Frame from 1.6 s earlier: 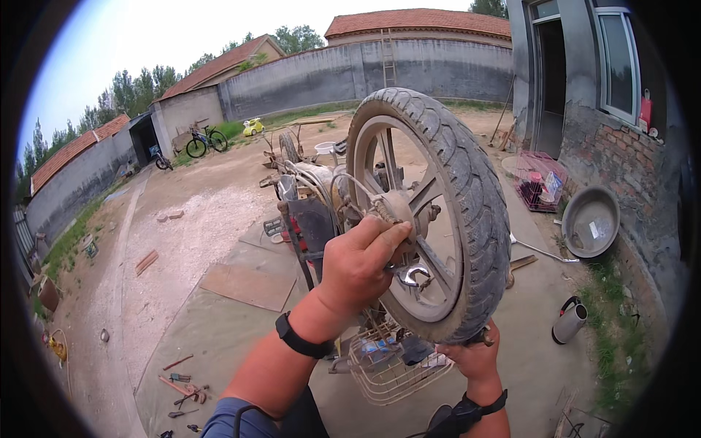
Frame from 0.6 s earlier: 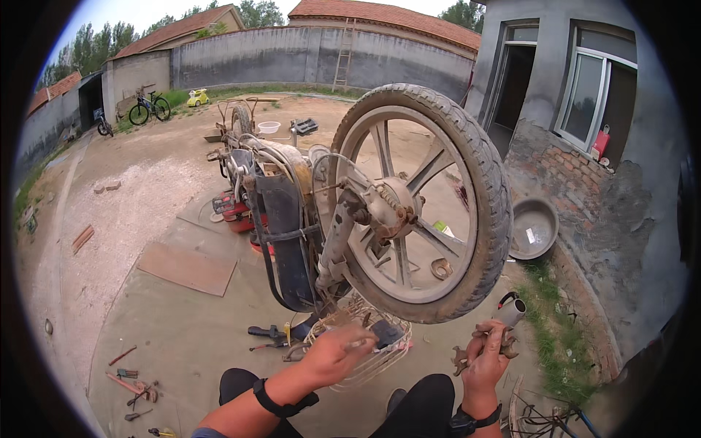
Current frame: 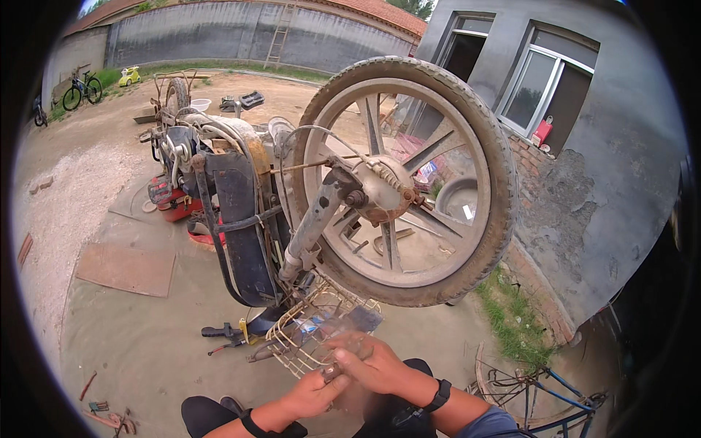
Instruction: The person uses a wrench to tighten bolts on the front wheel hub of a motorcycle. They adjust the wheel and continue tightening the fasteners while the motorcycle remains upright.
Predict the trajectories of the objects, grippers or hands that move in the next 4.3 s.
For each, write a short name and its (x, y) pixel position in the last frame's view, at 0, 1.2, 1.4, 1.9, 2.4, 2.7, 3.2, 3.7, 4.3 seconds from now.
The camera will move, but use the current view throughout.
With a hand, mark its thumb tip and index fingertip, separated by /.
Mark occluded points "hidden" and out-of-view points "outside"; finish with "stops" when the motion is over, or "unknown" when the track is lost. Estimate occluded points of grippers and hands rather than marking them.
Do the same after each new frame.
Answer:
bunch of rusty wrenches: (343, 362) (328, 394) (328, 394) (330, 395) (332, 397) (333, 399) stops
shiny silver combination wrench: (328, 374) (316, 394) (316, 393) (318, 394) (319, 397) (321, 399) stops
left hand: (345, 381)/(355, 379) (330, 394)/(333, 402) (329, 396)/(335, 400) (332, 397)/(332, 404) (333, 400)/(331, 407) (334, 403)/(330, 410) (335, 405)/(328, 409) stops
right hand: (338, 356)/(329, 346) (427, 199)/(441, 199) (424, 203)/(441, 197) (426, 201)/(441, 191) (431, 188)/(432, 209) (424, 187)/(423, 203) (423, 199)/(436, 195) (424, 199)/(435, 193) (437, 177)/(418, 198)

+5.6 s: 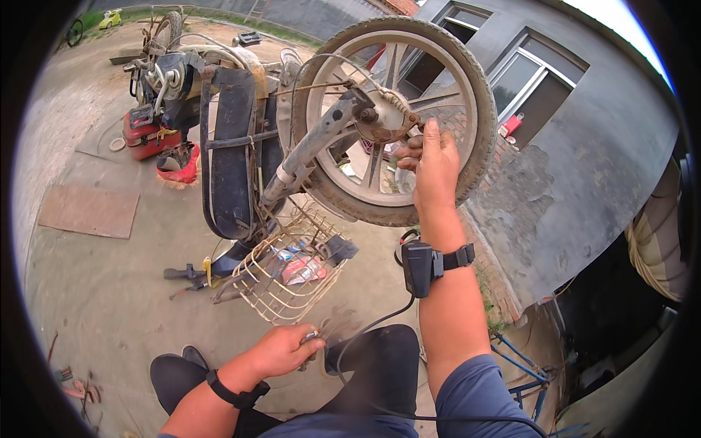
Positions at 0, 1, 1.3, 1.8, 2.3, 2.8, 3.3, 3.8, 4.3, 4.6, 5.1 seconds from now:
right hand: (429, 120)/(417, 126) (415, 131)/(423, 125) (413, 133)/(423, 124) (429, 120)/(411, 128) (424, 121)/(412, 129) (419, 121)/(414, 125) (424, 124)/(412, 131) (419, 125)/(419, 127) (420, 118)/(414, 128) stops

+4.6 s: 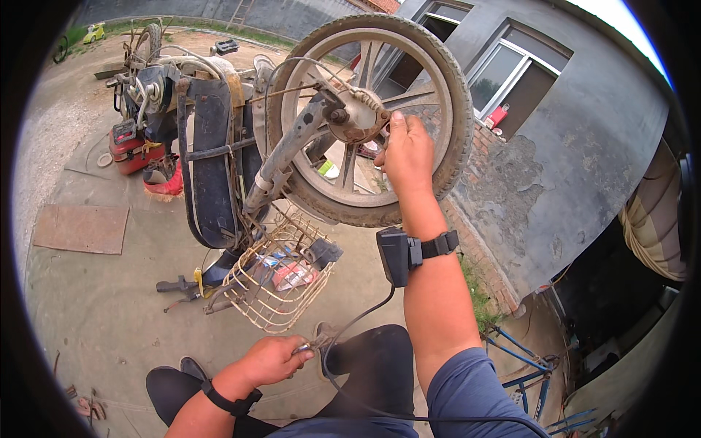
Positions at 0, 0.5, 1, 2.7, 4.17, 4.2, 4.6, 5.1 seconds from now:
bunch of rusty wrenches: (309, 346) (310, 347) (310, 349) (247, 328) (269, 244) (274, 235) (329, 130) (363, 141)
shiny silver combination wrench: (301, 348) (303, 350) (304, 352) (226, 320) (242, 229) (247, 219) (319, 123) (360, 141)
left hand: (313, 354)/(301, 355) (313, 357)/(302, 355) (313, 360)/(303, 358) (248, 321)/(256, 349) (274, 232)/(277, 269) (280, 222)/(283, 259) (353, 147)/(338, 132) (345, 147)/(365, 128)
right hand: (397, 113)/(390, 130) (397, 115)/(388, 129) (400, 115)/(386, 134) (395, 147)/(377, 159) (376, 160)/(368, 171) (377, 157)/(371, 165) (376, 166)/(364, 184) (377, 167)/(364, 187)

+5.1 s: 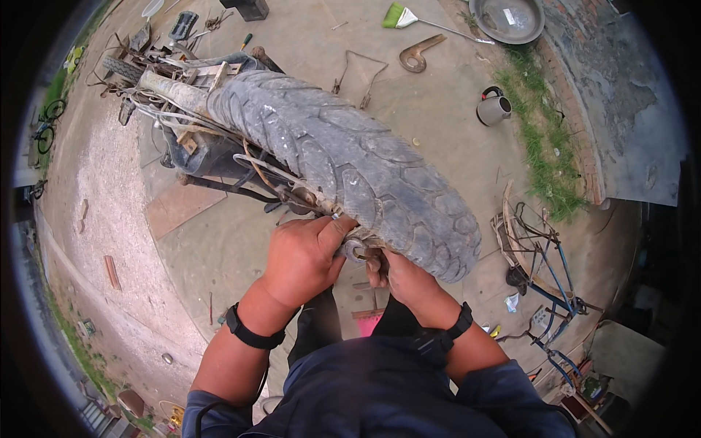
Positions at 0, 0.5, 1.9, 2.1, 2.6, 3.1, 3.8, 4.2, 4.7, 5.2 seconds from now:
bunch of rusty wrenches: (353, 237) (357, 232) (362, 222) (364, 218) (364, 219) (367, 216) (368, 217) (368, 218) (367, 219) (302, 259)
shiny silver combination wrench: (346, 247) (346, 243) (338, 234) (338, 232) (341, 233) (342, 232) (342, 232) (342, 233) (341, 233) (290, 273)
left hand: (335, 251)/(353, 219) (334, 239)/(353, 216) (329, 234)/(347, 208) (330, 232)/(346, 206) (332, 231)/(348, 207) (333, 231)/(348, 207) (335, 232)/(348, 209) (333, 233)/(348, 207) (331, 234)/(349, 207) (312, 275)/(301, 269)
right hand: (379, 234)/(366, 257) (377, 232)/(370, 255) (370, 245)/(365, 239) (370, 243)/(367, 233) (376, 233)/(370, 235) (384, 222)/(367, 236) (371, 242)/(369, 231) (377, 247)/(373, 241) (390, 235)/(375, 242) (392, 240)/(377, 256)

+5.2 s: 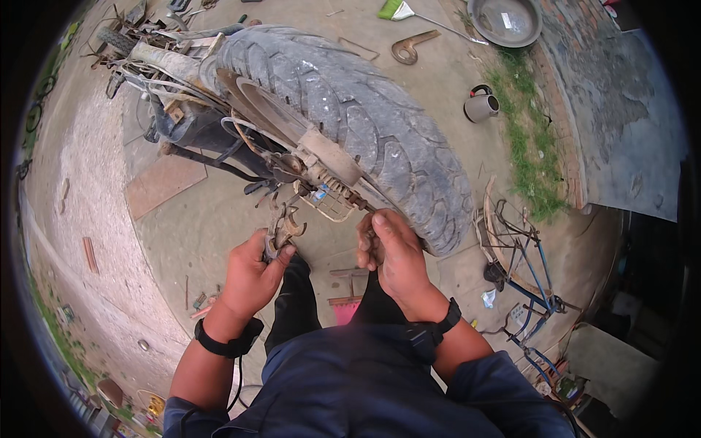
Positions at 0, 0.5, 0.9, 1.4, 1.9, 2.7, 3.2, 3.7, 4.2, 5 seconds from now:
bunch of rusty wrenches: (283, 233) (328, 264) (338, 267) (357, 249) (392, 235) (383, 220) hidden hidden hidden (371, 246)
shiny silver combination wrench: (269, 247) (320, 282) (329, 282) (313, 279) (288, 216) (292, 191) (285, 184) (283, 188) (283, 186) (280, 218)
left hand: (292, 250)/(282, 244) (333, 288)/(334, 283) (337, 290)/(346, 288) (325, 280)/(334, 275) (306, 206)/(326, 185) (322, 208)/(331, 194) (317, 207)/(325, 195) (313, 202)/(320, 197) (314, 199)/(319, 191) (306, 211)/(310, 191)
right hand: (377, 216)/(361, 233) (327, 269)/(322, 266) (338, 264)/(323, 272) (357, 240)/(339, 254) (363, 243)/(374, 224) (357, 218)/(360, 201) (354, 218)/(355, 199) (353, 226)/(355, 202) (353, 222)/(354, 201) (348, 228)/(355, 225)

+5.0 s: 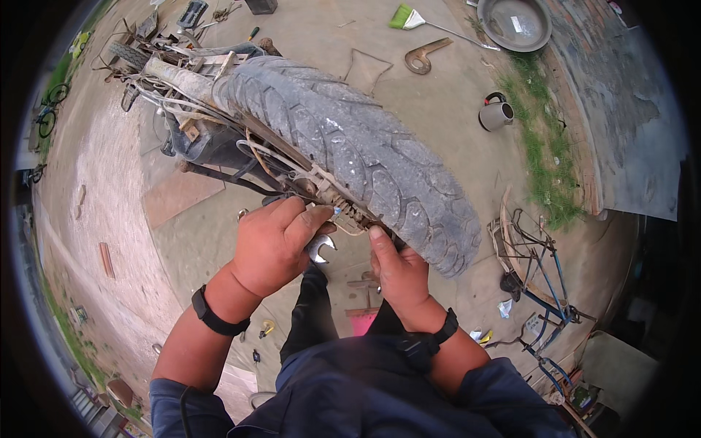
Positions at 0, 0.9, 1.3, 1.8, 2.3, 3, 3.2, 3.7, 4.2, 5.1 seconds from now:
bunch of rusty wrenches: (386, 263) (407, 243) (408, 243) (413, 243) (409, 247) (408, 258) (408, 264) (404, 283) (450, 272) hidden
shiny silver combination wrench: (296, 239) (281, 286) (277, 291) (280, 289) (281, 284) (284, 285) (289, 284) (315, 283) (334, 284) (332, 274)
left hand: (320, 232)/(325, 213) (294, 280)/(294, 282) (288, 286)/(290, 286) (287, 286)/(288, 286) (287, 282)/(290, 282) (291, 283)/(294, 283) (298, 282)/(300, 288) (322, 286)/(325, 286) (338, 289)/(338, 292) (338, 279)/(336, 279)
right hand: (363, 245)/(370, 242) (394, 222)/(392, 225) (391, 225)/(397, 218) (399, 222)/(401, 219) (401, 220)/(403, 218) (392, 242)/(392, 237) (381, 262)/(386, 253) (387, 293)/(392, 287) (436, 280)/(443, 275) (467, 240)/(466, 219)

